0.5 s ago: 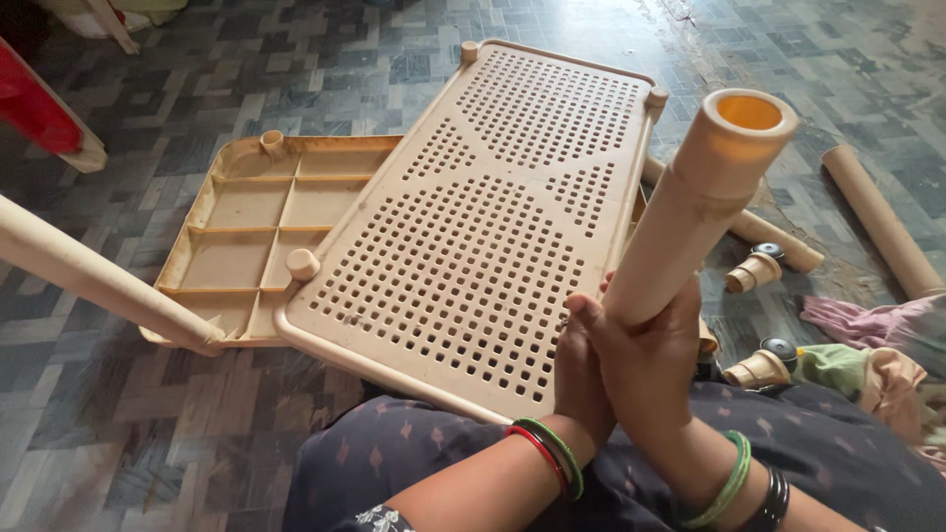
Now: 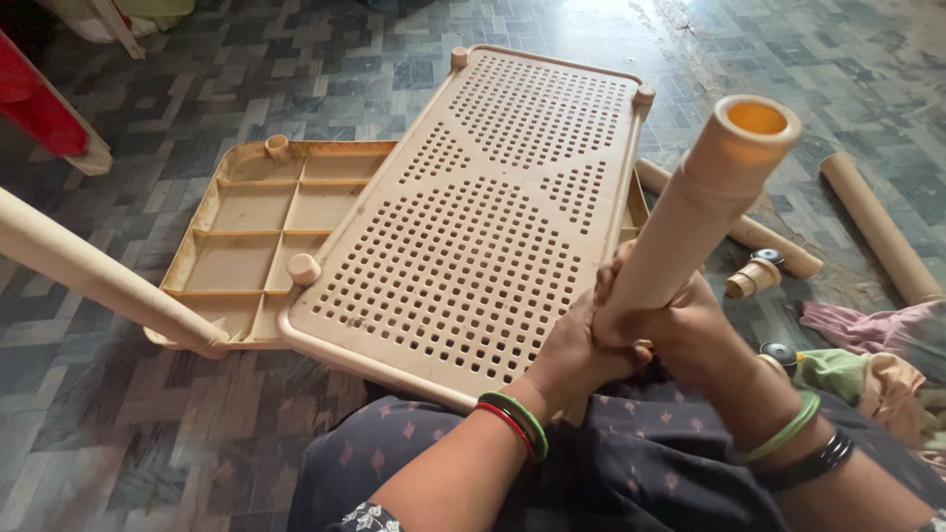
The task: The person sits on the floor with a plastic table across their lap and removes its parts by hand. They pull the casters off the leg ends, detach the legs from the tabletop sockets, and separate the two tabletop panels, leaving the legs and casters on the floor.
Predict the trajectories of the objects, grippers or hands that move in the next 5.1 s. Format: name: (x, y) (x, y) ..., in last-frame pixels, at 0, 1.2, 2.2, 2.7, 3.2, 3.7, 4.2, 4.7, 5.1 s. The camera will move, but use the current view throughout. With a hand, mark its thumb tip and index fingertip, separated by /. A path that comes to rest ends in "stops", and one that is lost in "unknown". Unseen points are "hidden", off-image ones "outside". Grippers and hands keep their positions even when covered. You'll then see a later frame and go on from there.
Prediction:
beige plastic table leg with end collar: (678, 242) (682, 248) (642, 289) (635, 296) (628, 323) (643, 318) (635, 287) (639, 262) (645, 249)
beige perforated tabletop panel: (480, 225) (474, 226) (478, 226) (475, 220) (448, 228) (440, 229) (452, 225) (443, 222) (451, 219)
left hand: (640, 360)/(621, 297) (595, 310)/(632, 293) (687, 265)/(696, 191) (716, 258)/(726, 221) (742, 265)/(728, 206) (759, 263)/(731, 203) (662, 256)/(656, 217) (572, 427)/(558, 320) (592, 425)/(576, 319)
right hand: (622, 330)/(619, 277) (602, 327)/(616, 295) (593, 325)/(605, 286) (591, 343)/(584, 304) (582, 346)/(574, 316) (585, 342)/(590, 295) (577, 322)/(597, 288) (576, 324)/(595, 296) (564, 320)/(582, 301)

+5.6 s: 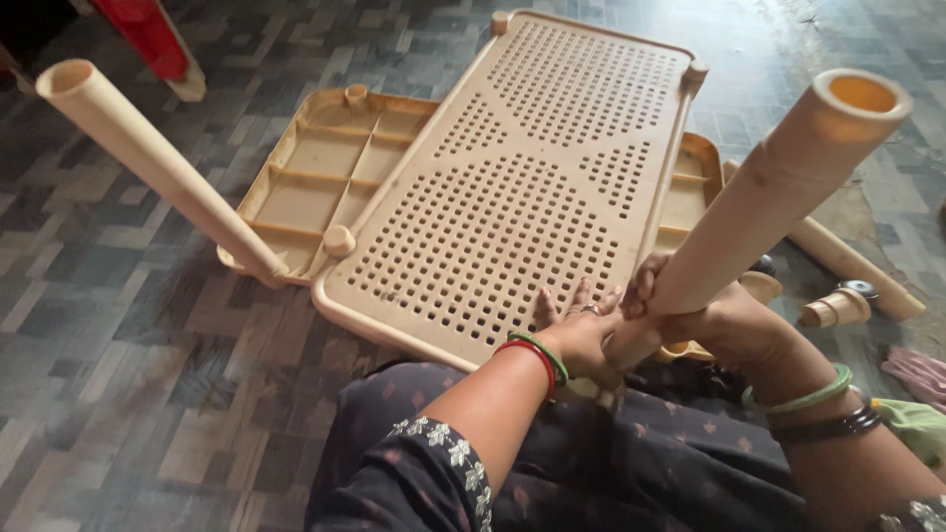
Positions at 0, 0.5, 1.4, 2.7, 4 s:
beige plastic table leg with end collar: (730, 233) (741, 230) (745, 231) (739, 236) (758, 232)
right hand: (652, 328)/(646, 293) (631, 309)/(657, 279) (635, 327)/(646, 292) (613, 320)/(650, 293) (644, 295)/(673, 262)

